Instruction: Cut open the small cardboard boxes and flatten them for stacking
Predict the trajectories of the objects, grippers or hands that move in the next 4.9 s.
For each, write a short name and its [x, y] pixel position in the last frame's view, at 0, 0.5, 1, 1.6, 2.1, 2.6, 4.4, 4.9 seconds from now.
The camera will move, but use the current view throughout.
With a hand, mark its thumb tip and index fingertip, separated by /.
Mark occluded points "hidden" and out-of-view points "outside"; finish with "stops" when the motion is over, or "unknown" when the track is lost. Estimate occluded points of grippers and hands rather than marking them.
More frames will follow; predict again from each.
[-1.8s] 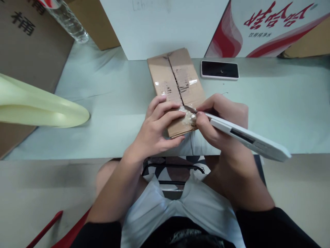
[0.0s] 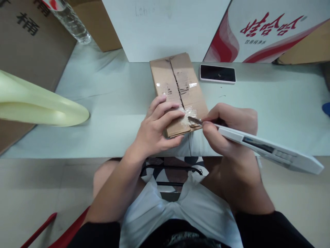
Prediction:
small taped cardboard box: [178, 94] [178, 94] [178, 94] [178, 94] [178, 94] [178, 94] [168, 130] [170, 131]
white utility knife: [255, 145] [265, 142] [258, 132] [275, 130] hidden hidden hidden hidden
left hand: [183, 136]/[185, 116] [182, 135]/[185, 116] [182, 135]/[185, 115] [182, 138]/[181, 110] [180, 135]/[176, 106] [180, 135]/[175, 107] [125, 95]/[131, 101] [128, 92]/[127, 94]
right hand: [207, 125]/[207, 133] [209, 124]/[211, 132] [207, 122]/[208, 127] [222, 120]/[222, 127] unknown

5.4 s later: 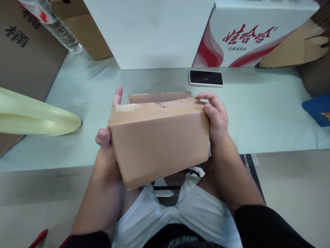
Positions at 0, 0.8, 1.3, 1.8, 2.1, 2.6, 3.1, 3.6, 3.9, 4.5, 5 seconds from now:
small taped cardboard box: [160, 140] [161, 134] [161, 149] [147, 122] [147, 122] [146, 121] [146, 121] [145, 121] [145, 120] [126, 100] [129, 101]
left hand: [100, 132]/[121, 88] [116, 132]/[125, 95] [109, 127]/[121, 108] [76, 93]/[86, 116] [73, 101]/[86, 117] [68, 100]/[87, 117] [72, 101]/[85, 117] [70, 99]/[84, 117] [70, 99]/[83, 117] [53, 98]/[85, 105] [42, 94]/[85, 105]
right hand: [202, 104]/[198, 99] [207, 102]/[205, 96] [208, 114]/[187, 108] [245, 90]/[231, 83] [221, 96]/[232, 82] [209, 103]/[225, 90] [228, 92]/[225, 88] [217, 95]/[219, 92] [223, 97]/[219, 96] [222, 93]/[218, 99] [207, 150]/[202, 158]

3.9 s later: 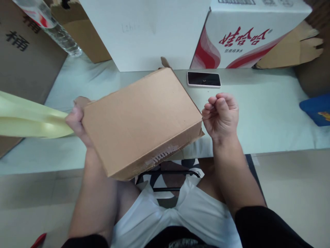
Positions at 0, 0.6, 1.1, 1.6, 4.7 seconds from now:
small taped cardboard box: [143, 122] [124, 103] [126, 104] [136, 112] [190, 80]
left hand: [68, 103]/[82, 120] [51, 101]/[83, 108] [41, 98]/[83, 108] [64, 99]/[85, 116] [55, 96]/[112, 92]
right hand: [218, 99]/[215, 98] [217, 95]/[215, 101] [201, 151]/[196, 159] [188, 118]/[189, 97] [252, 104]/[241, 108]

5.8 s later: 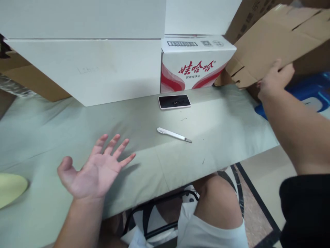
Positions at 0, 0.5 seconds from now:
left hand: [69, 151]/[105, 137] outside/[68, 147]

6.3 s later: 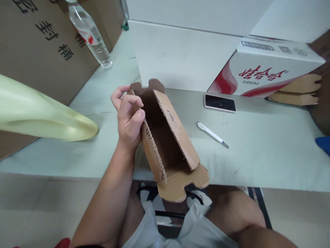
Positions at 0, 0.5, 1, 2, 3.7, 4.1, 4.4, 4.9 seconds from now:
small cardboard box with torn corrugated strip: [168, 140] [168, 140] [165, 140] [170, 131] [184, 135] [184, 135] [185, 136] [193, 138]
left hand: [143, 114]/[139, 110] [145, 114]/[138, 109] [141, 114]/[137, 110] [150, 112]/[140, 94] [166, 120]/[164, 120] [179, 140]/[179, 128] [175, 139]/[177, 129] [180, 143]/[181, 131]

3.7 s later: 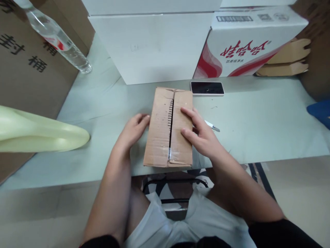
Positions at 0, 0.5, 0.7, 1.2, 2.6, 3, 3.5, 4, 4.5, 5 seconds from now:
white utility knife: [210, 125] [210, 125] [210, 125] [200, 119] [281, 154] [262, 149] [261, 164] [272, 165] [265, 166] [267, 164]
small cardboard box with torn corrugated strip: [169, 127] [166, 128] [166, 129] [173, 130] [187, 127] stops
left hand: [150, 116]/[151, 116] [160, 133]/[163, 122] [156, 133]/[161, 123] [162, 136]/[165, 124] [178, 136]/[173, 121] [179, 137]/[175, 122] [179, 136]/[174, 122] [178, 138]/[173, 123] stops
right hand: [178, 130]/[178, 110] [176, 130]/[175, 110] [176, 131]/[176, 110] [200, 125]/[199, 118] [236, 140]/[247, 137] [248, 133]/[217, 126] [214, 153]/[213, 151] [218, 153]/[214, 153] [215, 154]/[212, 155] [216, 154]/[211, 155]

